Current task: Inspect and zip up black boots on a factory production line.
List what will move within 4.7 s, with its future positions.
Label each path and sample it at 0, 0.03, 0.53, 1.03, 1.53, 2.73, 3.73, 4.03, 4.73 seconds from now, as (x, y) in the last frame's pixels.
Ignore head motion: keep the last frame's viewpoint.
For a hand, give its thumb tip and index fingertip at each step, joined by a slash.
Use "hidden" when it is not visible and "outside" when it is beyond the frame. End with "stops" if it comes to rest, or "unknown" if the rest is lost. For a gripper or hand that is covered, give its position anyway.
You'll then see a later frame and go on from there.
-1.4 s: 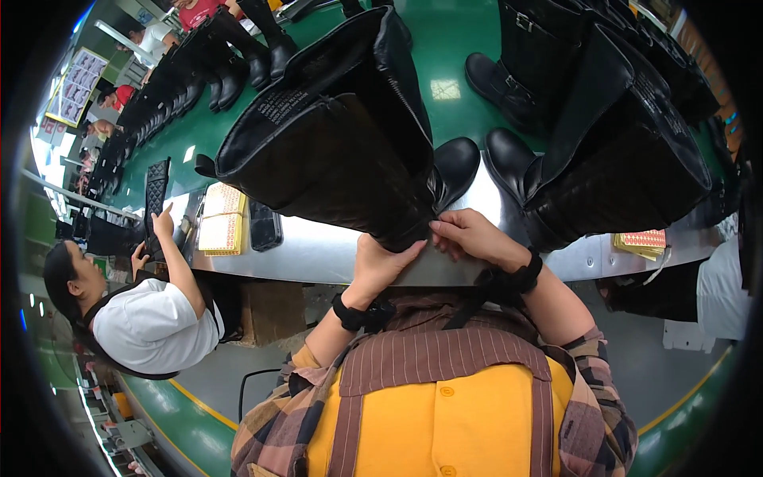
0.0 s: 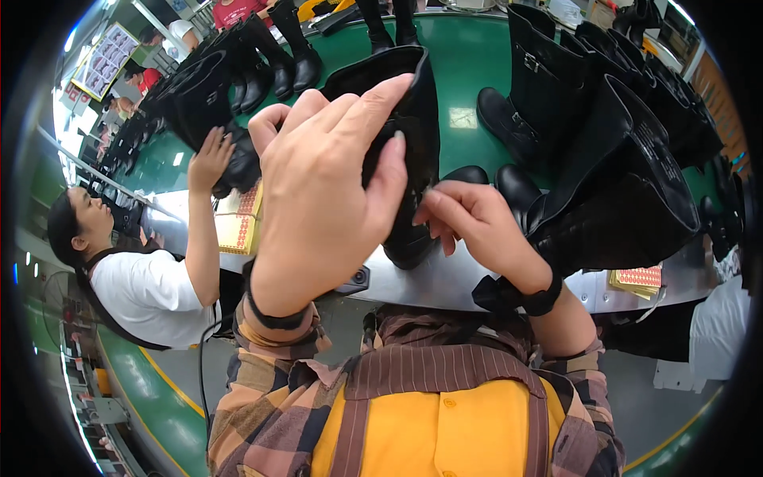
tall black quilted boot: (399, 161) (405, 162) (388, 161) (382, 165) (378, 175) stops
left hand: (386, 140)/(407, 90) (382, 141)/(411, 92) (426, 247)/(365, 193) (436, 253)/(412, 226) (427, 285)/(398, 279) (522, 249)/(519, 257) stops
right hand: (427, 196)/(419, 220) (427, 194)/(419, 220) (439, 198)/(431, 224) (472, 220)/(445, 245) (558, 302)/(563, 314) (532, 273)/(563, 257) (533, 277)/(559, 260) (532, 272)/(562, 254) (561, 265)/(610, 243)

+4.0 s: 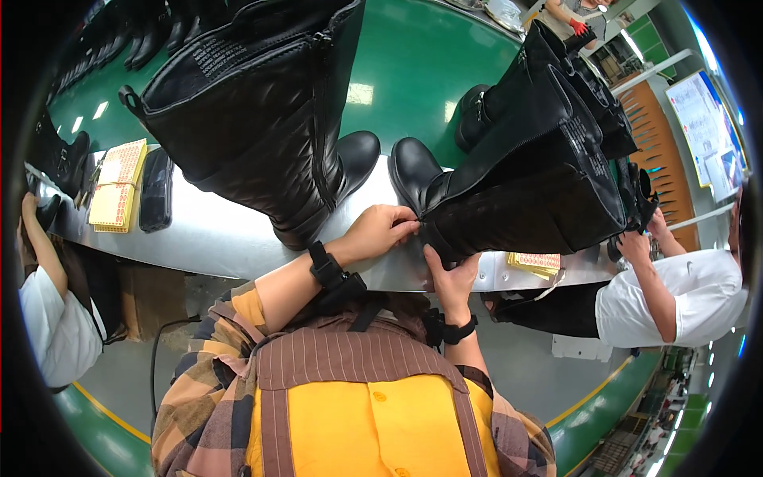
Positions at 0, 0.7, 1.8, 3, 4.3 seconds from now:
tall black quilted boot: (272, 137) (272, 137) (272, 137) (274, 130) (356, 201)
tall black quilted boot: (510, 185) (515, 186) (511, 180) (496, 172) (429, 209)
left hand: (415, 227)/(412, 235) (416, 226)/(413, 233) (419, 224)/(414, 236) (325, 240)/(311, 193) (318, 126)/(356, 140)
right hand: (429, 249)/(460, 233) (464, 244)/(515, 225) (428, 252)/(454, 225) (416, 245)/(429, 213) (439, 144)/(401, 141)

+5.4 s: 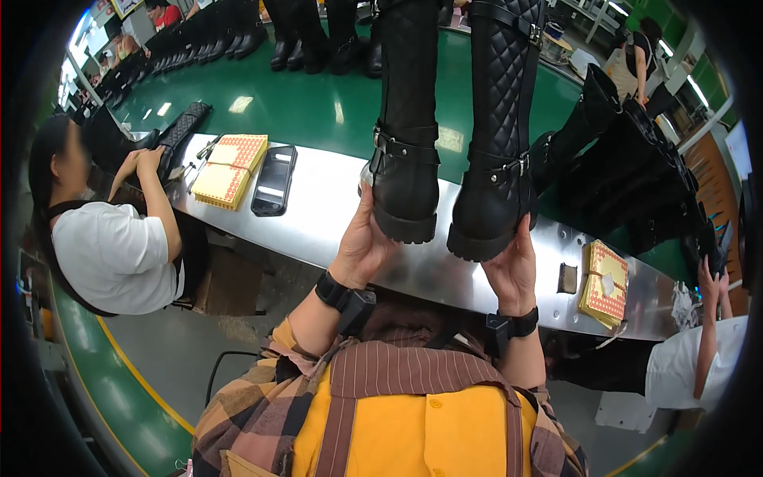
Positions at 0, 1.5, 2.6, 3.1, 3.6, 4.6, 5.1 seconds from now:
tall black quilted boot: (405, 125) (434, 119) (502, 162) (484, 181) (456, 131) (480, 33) (480, 33)
tall black quilted boot: (498, 131) (508, 135) (576, 164) (442, 133) (406, 90) (454, 27) (454, 27)
left hand: (359, 182)/(399, 174) (379, 193)/(426, 190) (477, 276)/(483, 240) (473, 262)/(453, 214) (445, 183)/(433, 171) (455, 112)/(445, 90) (481, 219)/(474, 222)
right hand: (528, 217)/(502, 195) (493, 234)/(487, 204) (502, 258)/(523, 227) (448, 314)/(476, 257) (505, 293)/(512, 280) (498, 292)/(504, 287) (497, 283)/(503, 284)

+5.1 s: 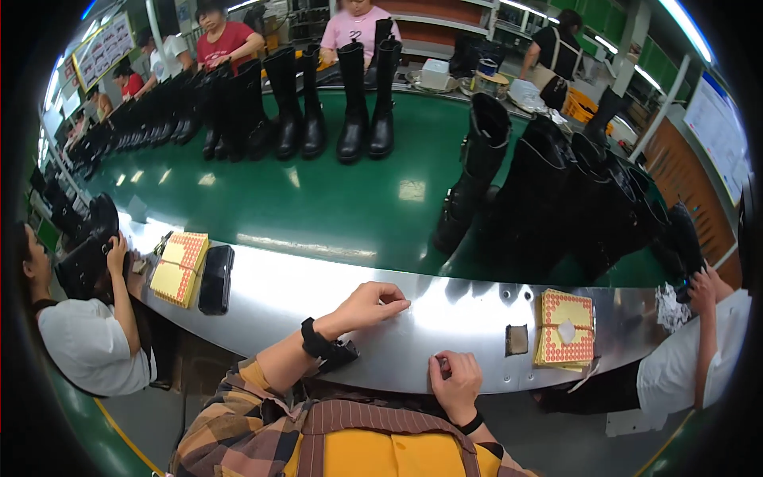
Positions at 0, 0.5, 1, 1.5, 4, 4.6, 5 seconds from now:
tall black buckled boot: (473, 173) (473, 173) (473, 173) (474, 170) (442, 185) (369, 302) (347, 298)
tall black buckled boot: (525, 197) (525, 197) (525, 197) (525, 197) (485, 199) (444, 307) (444, 307)
left hand: (406, 304)/(403, 304) (546, 215)/(550, 157) (469, 90)/(485, 74) (475, 102)/(482, 94) unknown
right hand: (436, 359)/(442, 360) (436, 358)/(440, 360) (435, 360)/(439, 362) (433, 362)/(438, 363) (459, 152)/(480, 136) (448, 326)/(462, 246) (382, 214)/(401, 185)

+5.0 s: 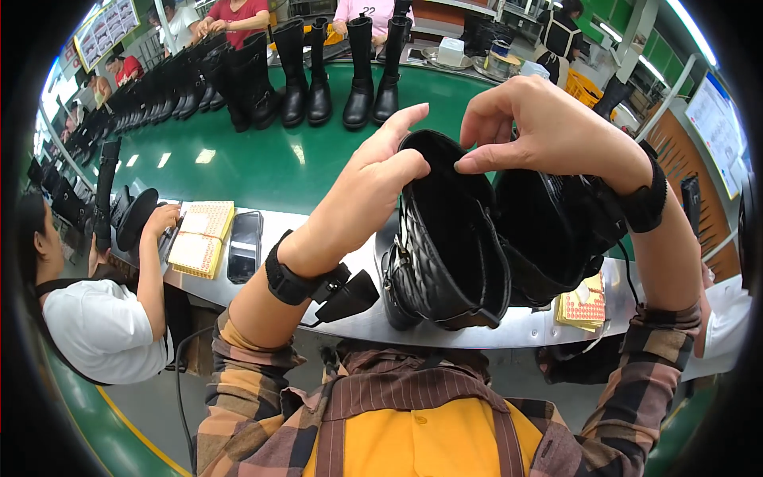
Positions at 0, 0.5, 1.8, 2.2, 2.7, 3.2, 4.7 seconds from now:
tall black buckled boot: (441, 238) (424, 240) (396, 244) (453, 243) (442, 247) (435, 246) (465, 241)
tall black buckled boot: (548, 233) (548, 233) (548, 233) (548, 233) (548, 233) (548, 233) (530, 207)
left hand: (416, 165)/(431, 117) (443, 163)/(442, 118) (412, 132)/(412, 128) (467, 160)/(461, 148) (457, 169)/(456, 153) (466, 178)/(460, 167) (442, 145)/(419, 115)
right hand: (472, 163)/(480, 141) (472, 160)/(480, 158) (569, 309)/(572, 307) (578, 304)/(583, 301) (607, 286)/(610, 281) (483, 155)/(491, 154) (480, 325)/(510, 269)

